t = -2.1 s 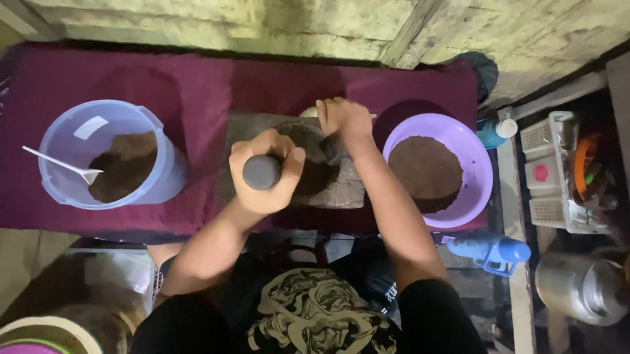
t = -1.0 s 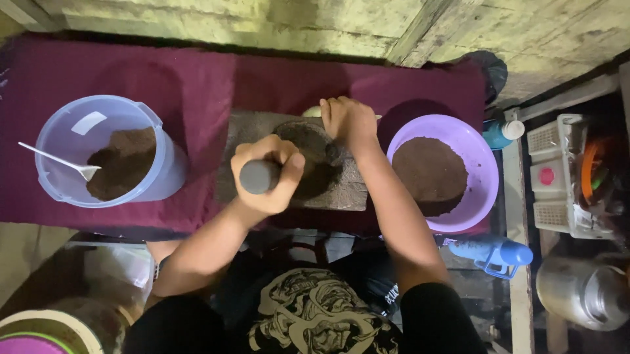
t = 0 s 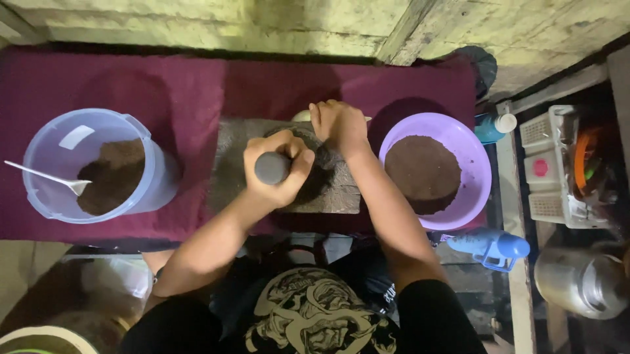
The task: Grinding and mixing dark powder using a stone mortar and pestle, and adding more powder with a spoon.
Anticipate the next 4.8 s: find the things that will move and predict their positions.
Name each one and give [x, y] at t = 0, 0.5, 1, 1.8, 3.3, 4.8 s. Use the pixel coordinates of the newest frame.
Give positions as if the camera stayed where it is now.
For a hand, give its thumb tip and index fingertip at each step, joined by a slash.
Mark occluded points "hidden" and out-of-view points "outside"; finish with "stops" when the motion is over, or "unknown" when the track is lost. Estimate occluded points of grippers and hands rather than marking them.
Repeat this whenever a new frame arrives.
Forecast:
dark cylindrical pestle: [272, 168] [260, 168] [263, 156] [240, 138] [260, 160] [249, 155]
metal spoon: [304, 116] [304, 116] [304, 116] [304, 116] [315, 102] [306, 121]
left hand: [307, 143]/[287, 172] [296, 140]/[278, 168] [291, 140]/[283, 158] [268, 127]/[265, 144] [284, 145]/[279, 164] [281, 143]/[268, 167]
right hand: [309, 110]/[321, 118] [309, 108]/[321, 121] [308, 110]/[321, 120] [306, 109]/[321, 121] [316, 108]/[325, 107] [331, 138]/[325, 131]

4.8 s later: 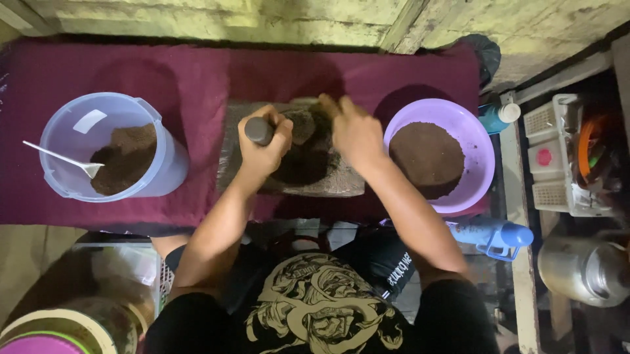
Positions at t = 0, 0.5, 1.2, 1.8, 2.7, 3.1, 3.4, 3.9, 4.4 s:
dark cylindrical pestle: [260, 131] [294, 124] [270, 133] [273, 144] [277, 121] [295, 116] [271, 127] [279, 141] [269, 136]
metal spoon: [313, 102] [327, 79] [327, 82] stops
left hand: [291, 119]/[278, 142] [318, 117]/[309, 130] [300, 115]/[286, 137] [312, 121]/[286, 149] [302, 108]/[296, 130] [320, 110]/[311, 126] [310, 112]/[293, 136] [307, 121]/[294, 143] [299, 127]/[290, 128]
right hand: [338, 119]/[332, 113] [340, 89]/[341, 93] stops

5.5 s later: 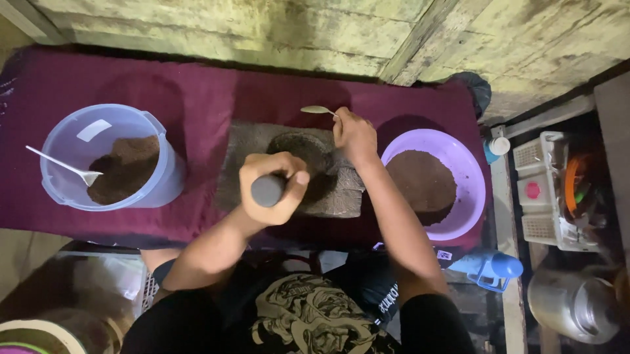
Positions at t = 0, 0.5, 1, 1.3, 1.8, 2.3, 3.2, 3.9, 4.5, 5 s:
dark cylindrical pestle: [268, 190] [257, 197] [270, 191] [281, 169] [275, 145] [273, 144] [271, 151] [297, 126] [275, 100] [274, 108]
left hand: [306, 166]/[288, 194] [299, 170]/[280, 198] [305, 171]/[288, 197] [304, 158]/[297, 176] [300, 143]/[291, 159] [292, 139]/[285, 155] [297, 137]/[283, 155] [317, 119]/[310, 128] [281, 54]/[271, 55] [267, 71]/[271, 80]
right hand: [340, 121]/[338, 122] [339, 121]/[338, 123] [340, 122]/[337, 122] [338, 118]/[338, 121] [338, 118]/[338, 121] [340, 120]/[339, 122] [337, 121]/[337, 123] [340, 120]/[338, 122] [346, 118]/[336, 108] [337, 125]/[333, 117]

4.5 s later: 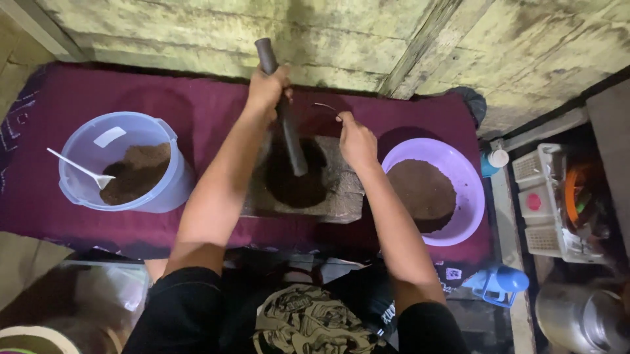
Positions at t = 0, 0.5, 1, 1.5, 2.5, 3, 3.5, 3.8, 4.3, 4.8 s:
metal spoon: [332, 109] [331, 126] [317, 160] [318, 163] stops
left hand: [289, 66]/[279, 68] [274, 84]/[278, 93] [276, 85]/[280, 92] [278, 86]/[281, 92] [276, 86]/[279, 91] [277, 86]/[282, 92] [275, 87]/[281, 92] [280, 85]/[281, 93] [278, 86]/[281, 92] [277, 83]/[278, 86]
right hand: [348, 127]/[340, 117] [341, 132]/[336, 125] [326, 162]/[317, 157] [330, 165]/[321, 159] [330, 166]/[320, 160] [333, 169]/[320, 161] [332, 168]/[320, 161] [329, 170]/[319, 163] [333, 163]/[322, 159] [331, 168]/[324, 163]

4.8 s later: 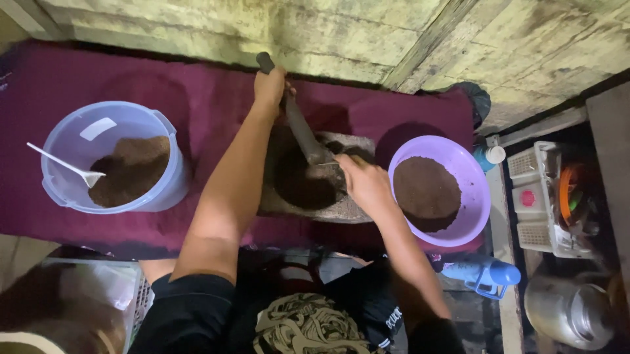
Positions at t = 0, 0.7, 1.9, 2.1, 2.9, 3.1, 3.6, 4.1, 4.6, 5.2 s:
metal spoon: [333, 163] [332, 164] [328, 166] [330, 163] [320, 160] [313, 163] [310, 168] [315, 172] [314, 171] [320, 170]
left hand: [284, 73]/[285, 76] [281, 70]/[274, 69] [282, 73]/[268, 69] [282, 71]/[277, 68] [280, 63]/[281, 68] [280, 62]/[280, 67] [279, 63]/[279, 68] [276, 65]/[276, 64] stops
right hand: [343, 167]/[335, 162] [343, 182]/[345, 172] [349, 174]/[335, 161] [345, 169]/[335, 159] [344, 165]/[324, 152] [333, 162]/[317, 155] [341, 167]/[313, 155] [338, 171]/[322, 164] [338, 177]/[323, 163] [345, 174]/[326, 159]

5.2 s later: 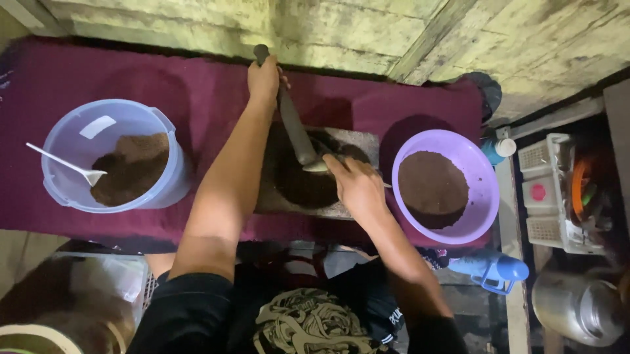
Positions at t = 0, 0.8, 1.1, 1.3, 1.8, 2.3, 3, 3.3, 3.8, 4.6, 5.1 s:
dark cylindrical pestle: [285, 105] [285, 104] [284, 105] [284, 103] [282, 104] [282, 103] [280, 102] [280, 102] [279, 100] [245, 127] [221, 170]
metal spoon: [323, 167] [327, 162] [329, 160] [332, 162] [313, 158] [314, 159] [350, 99] [343, 96] [329, 161] [314, 174] [314, 174]
left hand: [274, 60]/[273, 58] [274, 59]/[256, 61] [274, 55]/[270, 63] [272, 46]/[262, 56] [272, 47]/[282, 58] [272, 45]/[282, 60] [268, 46]/[278, 55] [266, 47]/[272, 59] [260, 44]/[272, 53] [164, 116]/[175, 106] [202, 222]/[206, 218]
right hand: [348, 172]/[329, 156] [347, 164]/[332, 154] [348, 163]/[332, 151] [353, 167]/[333, 155] [328, 157]/[316, 148] [340, 156]/[317, 147] [364, 99]/[352, 92] [358, 102]/[352, 109] [339, 157]/[329, 140] [332, 135]/[329, 131] [248, 100]/[245, 104]

